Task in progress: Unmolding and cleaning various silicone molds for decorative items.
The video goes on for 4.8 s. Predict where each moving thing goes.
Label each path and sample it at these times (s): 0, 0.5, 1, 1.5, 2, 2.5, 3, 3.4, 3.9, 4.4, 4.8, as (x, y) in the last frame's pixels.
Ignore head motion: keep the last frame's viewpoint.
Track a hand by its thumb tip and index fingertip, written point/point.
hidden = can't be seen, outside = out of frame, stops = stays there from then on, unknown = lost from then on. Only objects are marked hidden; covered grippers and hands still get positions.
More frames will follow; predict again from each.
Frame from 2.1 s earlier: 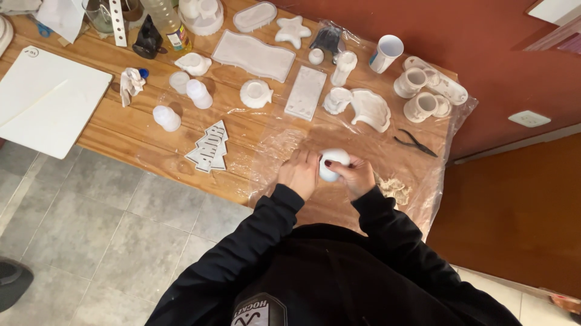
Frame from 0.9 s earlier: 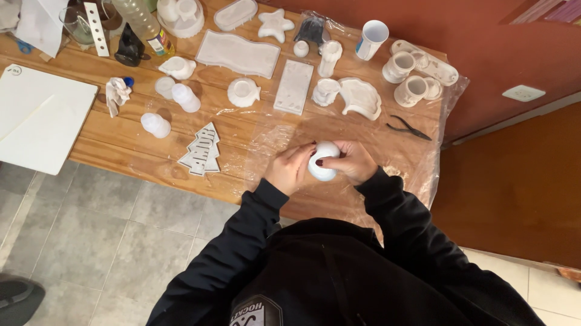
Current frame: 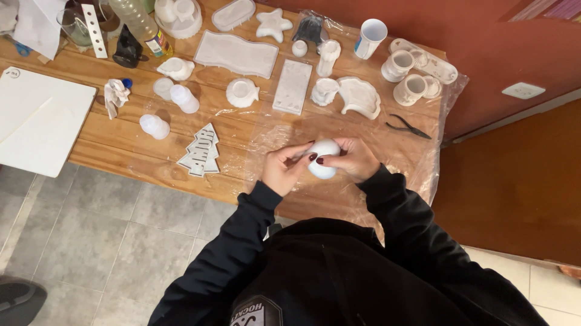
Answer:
translucent heart-shaped silicone mold: (322, 160) (322, 154) (320, 154) (318, 149) (319, 152) (321, 163) (324, 158) (321, 155) (320, 153) (319, 149) (320, 145)
white heart-shaped cast dish: (325, 158) (323, 148) (322, 149) (321, 144) (323, 147) (325, 159) (329, 154) (325, 152) (325, 150) (324, 147) (323, 142)
left hand: (309, 158)/(311, 143) (310, 160)/(305, 139) (311, 156)/(304, 133) (309, 154)/(297, 138) (313, 151)/(312, 131) (310, 158)/(313, 151) (310, 149)/(310, 141) (309, 150)/(306, 135) (303, 148)/(301, 147) (297, 143)/(293, 146) (313, 151)/(306, 140)
right hand: (324, 161)/(317, 152) (326, 155)/(320, 144) (324, 158)/(319, 144) (323, 156)/(321, 138) (321, 161)/(317, 146) (321, 167)/(317, 158) (321, 160)/(318, 152) (325, 159)/(322, 148) (324, 158)/(322, 149) (329, 155)/(326, 145) (325, 157)/(323, 143)

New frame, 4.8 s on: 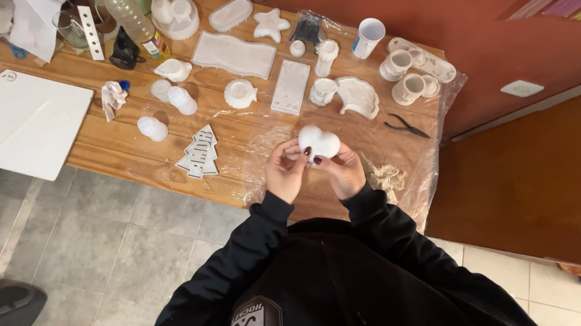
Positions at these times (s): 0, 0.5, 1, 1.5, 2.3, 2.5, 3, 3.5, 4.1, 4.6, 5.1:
translucent heart-shaped silicone mold: (317, 147) (320, 147) (323, 154) (322, 161) (321, 152) (324, 155) (320, 151) (322, 153) (320, 140) (317, 143) (310, 145)
white heart-shaped cast dish: (320, 144) (323, 144) (327, 152) (326, 159) (325, 149) (327, 151) (324, 147) (326, 151) (325, 138) (321, 141) (316, 143)
left hand: (310, 153)/(303, 142) (318, 150)/(309, 124) (312, 148)/(313, 131) (313, 155)/(319, 146) (312, 147)/(310, 131) (307, 147)/(309, 133) (314, 150)/(311, 133) (303, 145)/(304, 140) (312, 147)/(304, 125) (295, 144)/(298, 125) (285, 138)/(287, 129)
right hand: (322, 159)/(320, 145) (333, 156)/(328, 146) (326, 161)/(324, 149) (324, 168)/(318, 156) (326, 158)/(320, 144) (326, 160)/(320, 147) (327, 157)/(322, 146) (328, 153)/(320, 143) (333, 146)/(328, 132) (322, 150)/(323, 144) (320, 155)/(319, 144)

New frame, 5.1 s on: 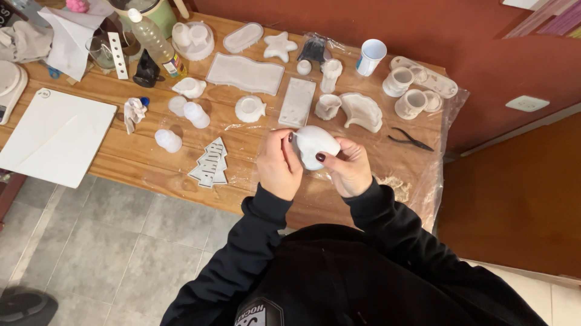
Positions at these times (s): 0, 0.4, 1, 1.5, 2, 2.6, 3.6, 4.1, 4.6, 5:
translucent heart-shaped silicone mold: (312, 148) (314, 141) (311, 155) (315, 155) (317, 157) (319, 163) (316, 134) (316, 141) (315, 142) (320, 134)
white heart-shaped cast dish: (318, 146) (318, 139) (317, 153) (320, 153) (326, 155) (328, 159) (322, 138) (324, 144) (324, 144) (329, 135)
left hand: (289, 140)/(290, 132) (292, 141)/(290, 128) (303, 152)/(301, 135) (294, 146)/(298, 136) (295, 141)/(301, 137) (301, 147)/(312, 144) (308, 144)/(303, 128) (295, 141)/(294, 133) (290, 133)/(298, 130) (295, 140)/(303, 136)
right hand: (322, 158)/(322, 147) (325, 146)/(321, 135) (322, 162)/(317, 151) (321, 162)/(317, 147) (331, 165)/(326, 148) (339, 164)/(327, 148) (321, 152)/(320, 133) (314, 153)/(319, 139) (327, 152)/(323, 132) (325, 147)/(330, 134)

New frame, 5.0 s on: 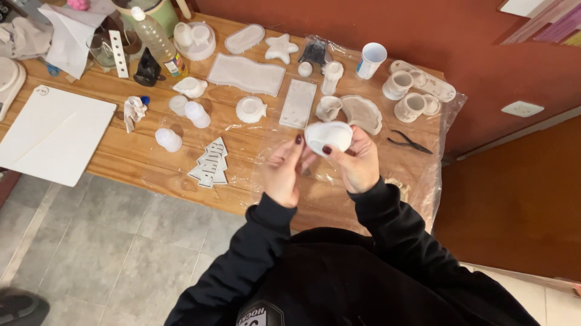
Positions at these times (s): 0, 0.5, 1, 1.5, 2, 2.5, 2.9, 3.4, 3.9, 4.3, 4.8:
translucent heart-shaped silicone mold: (323, 137) (327, 144) (322, 141) (316, 139) (321, 106) (318, 115) (314, 121) (314, 129) (293, 124) (257, 148) (239, 233)
white heart-shaped cast dish: (332, 139) (333, 150) (330, 148) (323, 143) (327, 113) (326, 122) (321, 127) (324, 132) (340, 146) (347, 139) (281, 155)
left hand: (298, 142)/(306, 138) (306, 146)/(307, 134) (295, 132)/(298, 130) (296, 124)/(306, 122) (302, 121)/(303, 116) (296, 120)/(298, 115) (294, 124)/(300, 119) (311, 137)/(309, 128) (292, 131)/(289, 127) (253, 158)/(245, 145) (237, 236)/(234, 231)
right hand: (328, 150)/(333, 137) (324, 162)/(334, 150) (325, 158)/(328, 143) (338, 147)/(319, 117) (326, 124)/(331, 103) (327, 133)/(335, 116) (338, 131)/(321, 114) (318, 150)/(323, 109) (346, 158)/(333, 121) (368, 131)/(334, 121) (292, 149)/(294, 146)

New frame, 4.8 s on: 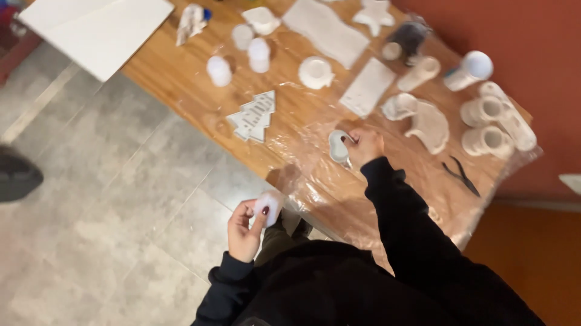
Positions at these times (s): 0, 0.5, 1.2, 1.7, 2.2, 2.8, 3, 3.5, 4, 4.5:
translucent heart-shaped silicone mold: (268, 208) (248, 220) (371, 190) (374, 214) (371, 200) (366, 191) (373, 190) (377, 190) (378, 191) (368, 188)
white heart-shaped cast dish: (340, 146) (290, 108) (287, 118) stops
left hand: (265, 211)/(264, 204) (245, 221)/(244, 216) (360, 192)/(365, 181) (375, 212)/(382, 206) (365, 189)/(362, 184) (363, 188)/(360, 174) (362, 193)/(359, 181) (374, 197)/(369, 191) (366, 194)/(364, 183) (373, 202)/(368, 170)
right hand: (345, 138)/(348, 136) (294, 115)/(296, 112) (387, 182)/(371, 182) (384, 213)/(384, 208) (380, 191)/(384, 191) (380, 188)/(387, 196) (385, 189)/(392, 198) (388, 189)/(394, 195) (385, 192)/(394, 186) (382, 194)/(377, 184)

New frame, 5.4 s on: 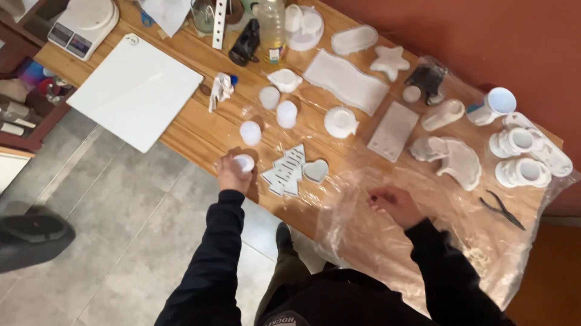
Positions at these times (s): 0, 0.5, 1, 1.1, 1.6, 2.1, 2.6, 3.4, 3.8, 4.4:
filled cylindrical silicone mold: (270, 97) (273, 105) (274, 94) (274, 91) (402, 137) (568, 212) (512, 242) (397, 253) (383, 248) (380, 250)
left hand: (248, 170)/(232, 152) (255, 171)/(244, 150) (239, 177)/(233, 167) (238, 179)/(235, 168) (284, 194)/(288, 183) (373, 229)/(381, 220) (394, 240)/(403, 231) (384, 251)/(382, 257) (374, 251)/(371, 256) (380, 244)/(376, 244)
right hand: (378, 198)/(372, 193) (271, 112)/(265, 91) (283, 105)/(272, 84) (277, 97)/(270, 77) (489, 136)/(366, 115) outside/(563, 200) (532, 291)/(552, 237) (408, 268)/(410, 247) (392, 259)/(393, 240) (394, 256)/(391, 260)

